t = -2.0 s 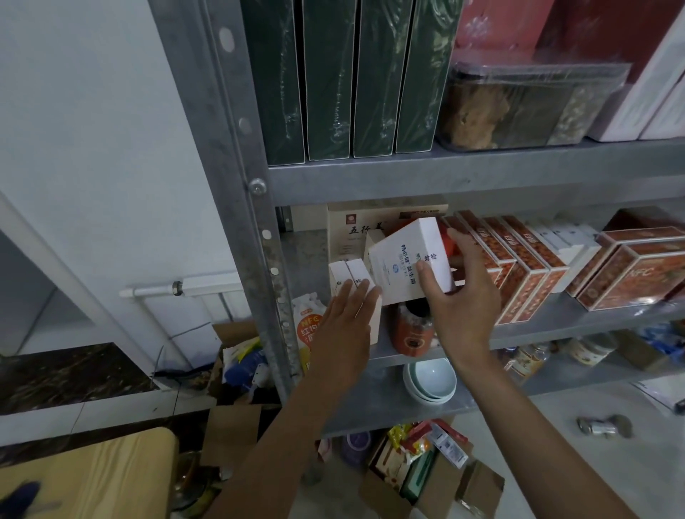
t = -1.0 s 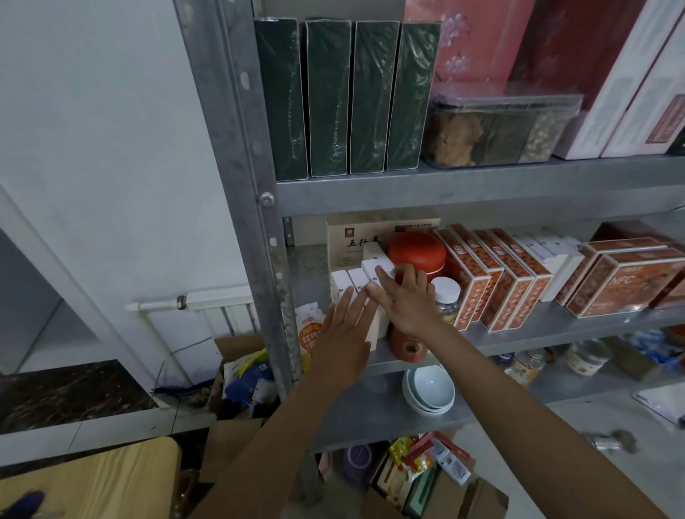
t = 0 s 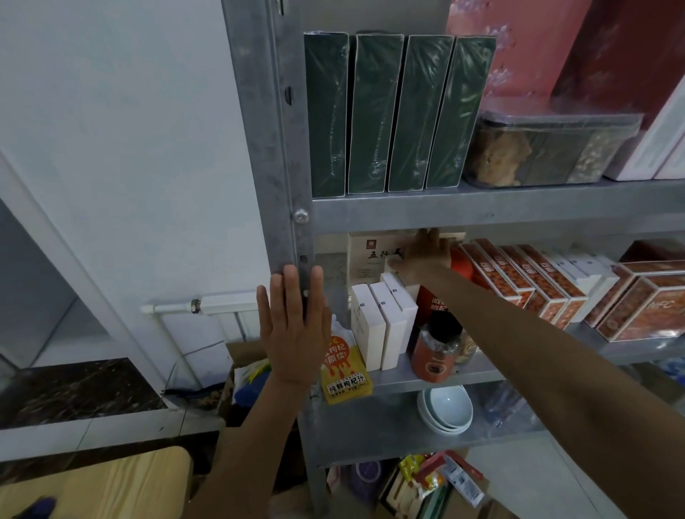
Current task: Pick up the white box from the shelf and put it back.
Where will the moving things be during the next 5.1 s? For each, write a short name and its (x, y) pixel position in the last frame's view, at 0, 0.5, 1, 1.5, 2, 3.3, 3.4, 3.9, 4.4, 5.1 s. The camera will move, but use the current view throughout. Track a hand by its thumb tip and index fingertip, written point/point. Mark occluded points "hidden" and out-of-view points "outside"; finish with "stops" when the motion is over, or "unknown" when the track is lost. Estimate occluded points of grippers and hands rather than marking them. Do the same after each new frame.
small white box: (398, 269) (401, 267) (463, 276) (478, 361) (480, 354) (498, 302) (492, 278) (428, 271) (412, 290) (412, 288)
left hand: (323, 295)/(308, 265) (319, 297)/(308, 267) (340, 309)/(305, 265) (461, 404)/(437, 317) (428, 350)/(446, 361) (414, 306)/(410, 300) (418, 312)/(404, 275) (405, 321)/(404, 285) (402, 319)/(401, 279) (407, 321)/(402, 287)
right hand: (390, 257)/(412, 231) (390, 238)/(411, 234) (490, 271)/(490, 269) (528, 319)/(495, 326) (494, 348)/(487, 321) (524, 336)/(549, 284) (508, 312)/(541, 262) (434, 286)/(450, 240) (410, 297)/(416, 271) (414, 292)/(417, 277)

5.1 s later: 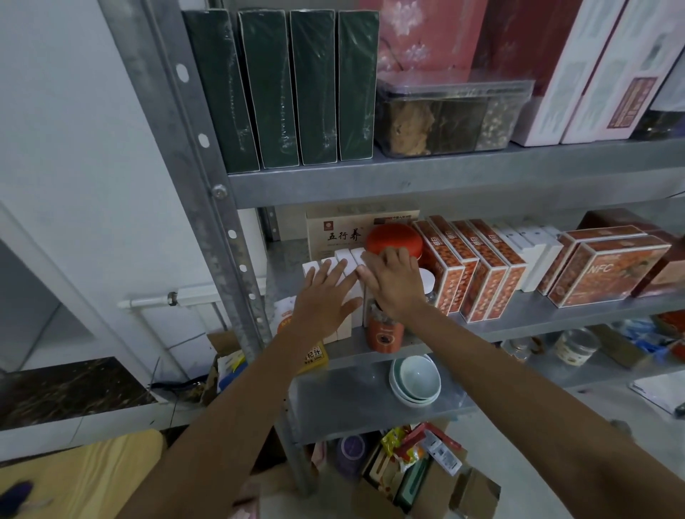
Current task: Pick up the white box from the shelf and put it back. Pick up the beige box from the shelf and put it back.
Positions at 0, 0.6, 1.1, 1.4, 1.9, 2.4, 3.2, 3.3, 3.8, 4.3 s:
flat beige box with calligraphy: (361, 233) (361, 233) (361, 233) (360, 224) (358, 220) (385, 237) (574, 432) (594, 476) outside outside
left hand: (359, 295)/(355, 264) (324, 249)/(305, 222) (311, 242)/(305, 201) (312, 240)/(316, 209) (315, 241)/(312, 212) (311, 264)/(318, 224) (421, 503)/(443, 451) outside/(471, 499) outside outside
right hand: (363, 267)/(369, 254) (400, 221)/(405, 194) (404, 218)/(393, 186) (403, 214)/(389, 191) (396, 208)/(394, 192) (438, 247)/(429, 219) (648, 450)/(647, 345) outside/(659, 392) outside/(635, 458) outside

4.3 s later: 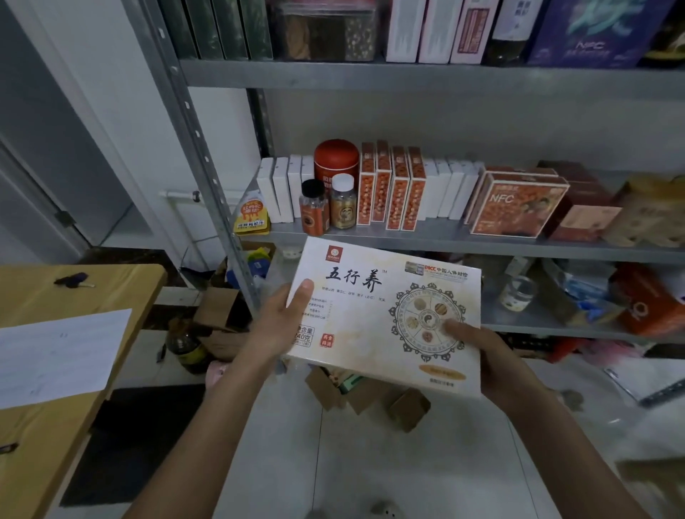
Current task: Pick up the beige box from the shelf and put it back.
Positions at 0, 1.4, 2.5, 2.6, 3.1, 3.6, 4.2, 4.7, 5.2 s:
flat beige box with calligraphy: (385, 316) (428, 307) (405, 315) (410, 314) (400, 297) (419, 307) (403, 334) (383, 295) (395, 235)
left hand: (308, 277)/(319, 294) (440, 334)/(410, 252) (333, 277)/(337, 283) (352, 288)/(329, 267) (416, 349)/(418, 299) (399, 327)/(381, 284) (400, 287)/(366, 250) (309, 220)/(318, 237) (397, 202)/(398, 210)
right hand: (440, 329)/(424, 319) (518, 242)/(455, 262) (466, 309)/(458, 292) (467, 305)/(460, 291) (472, 285)/(451, 288) (504, 276)/(462, 279) (449, 291)/(425, 298) (419, 338)/(424, 296) (384, 295)/(426, 271)

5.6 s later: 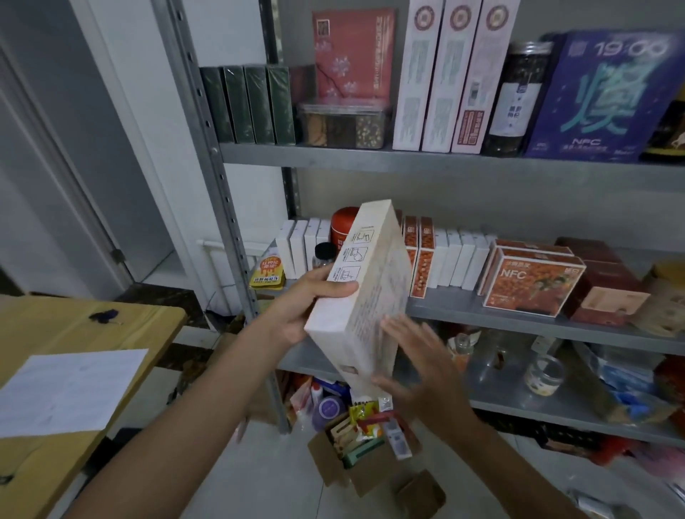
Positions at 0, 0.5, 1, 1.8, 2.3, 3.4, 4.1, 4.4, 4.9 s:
flat beige box with calligraphy: (364, 294) (373, 344) (334, 304) (284, 263) (305, 244) hidden (354, 205) stops
left hand: (368, 299)/(373, 272) (356, 345)/(384, 306) (275, 286)/(288, 309) (245, 288)/(245, 264) (263, 260)/(257, 234) unknown
right hand: (362, 375)/(382, 311) (412, 324)/(379, 256) (356, 282)/(374, 272) (286, 318)/(318, 270) (361, 306)/(338, 252) unknown

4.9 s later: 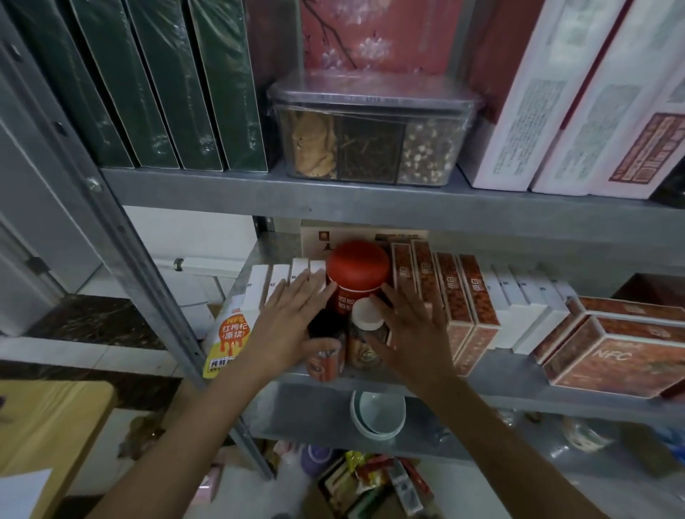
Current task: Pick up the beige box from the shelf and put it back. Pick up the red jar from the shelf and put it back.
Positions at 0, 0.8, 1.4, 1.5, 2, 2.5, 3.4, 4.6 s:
large red jar: (358, 275) (358, 275) (354, 273) (353, 271) (359, 283) (386, 364) (440, 396) (425, 410)
left hand: (341, 341)/(333, 278) (330, 343)/(331, 285) (325, 340)/(319, 272) (325, 342)/(318, 273) (325, 337)/(319, 267) (346, 304)/(369, 317) (394, 358)/(428, 393) (391, 358)/(437, 384)
right hand: (371, 329)/(382, 303) (361, 302)/(376, 268) (347, 279)/(368, 234) (343, 280)/(366, 237) (333, 318)/(394, 254) (419, 402)/(482, 332) (513, 339)/(460, 334) (428, 425)/(479, 362)

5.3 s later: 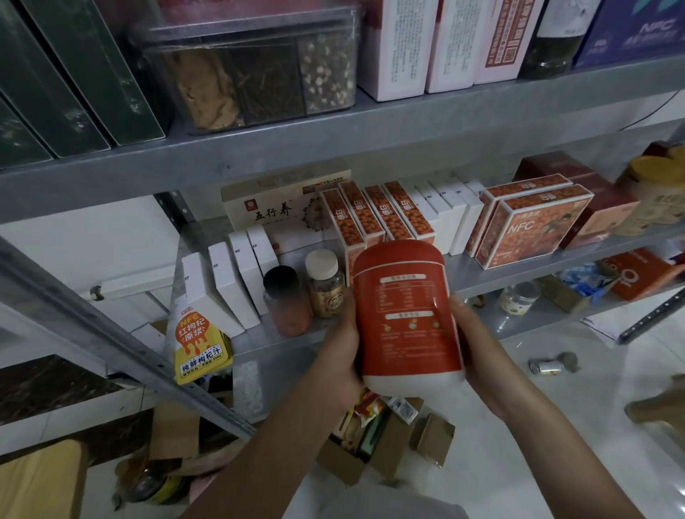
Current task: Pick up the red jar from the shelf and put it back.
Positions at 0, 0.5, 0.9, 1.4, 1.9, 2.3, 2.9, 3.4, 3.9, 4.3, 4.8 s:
large red jar: (407, 317) (433, 314) (428, 311) (414, 331) (407, 326) (418, 312) (426, 272) (414, 282) (391, 290) (353, 280) (328, 260)
left hand: (356, 283)/(393, 299) (370, 282)/(401, 301) (372, 275)/(409, 283) (396, 264)/(379, 279) (397, 261)/(375, 261) (372, 246)/(382, 238) (369, 284)/(400, 302) (375, 285)/(377, 262) (349, 298)/(333, 237) (303, 251)/(309, 237) (279, 258)/(258, 216)
right hand: (447, 290)/(413, 285) (477, 280)/(427, 293) (455, 326)/(414, 319) (439, 294)/(403, 314) (420, 303)/(411, 303) (455, 314)/(422, 271) (475, 266)/(445, 241) (467, 316)/(487, 192) (415, 369)/(430, 221) (395, 316)/(371, 235) (373, 274)/(353, 217)

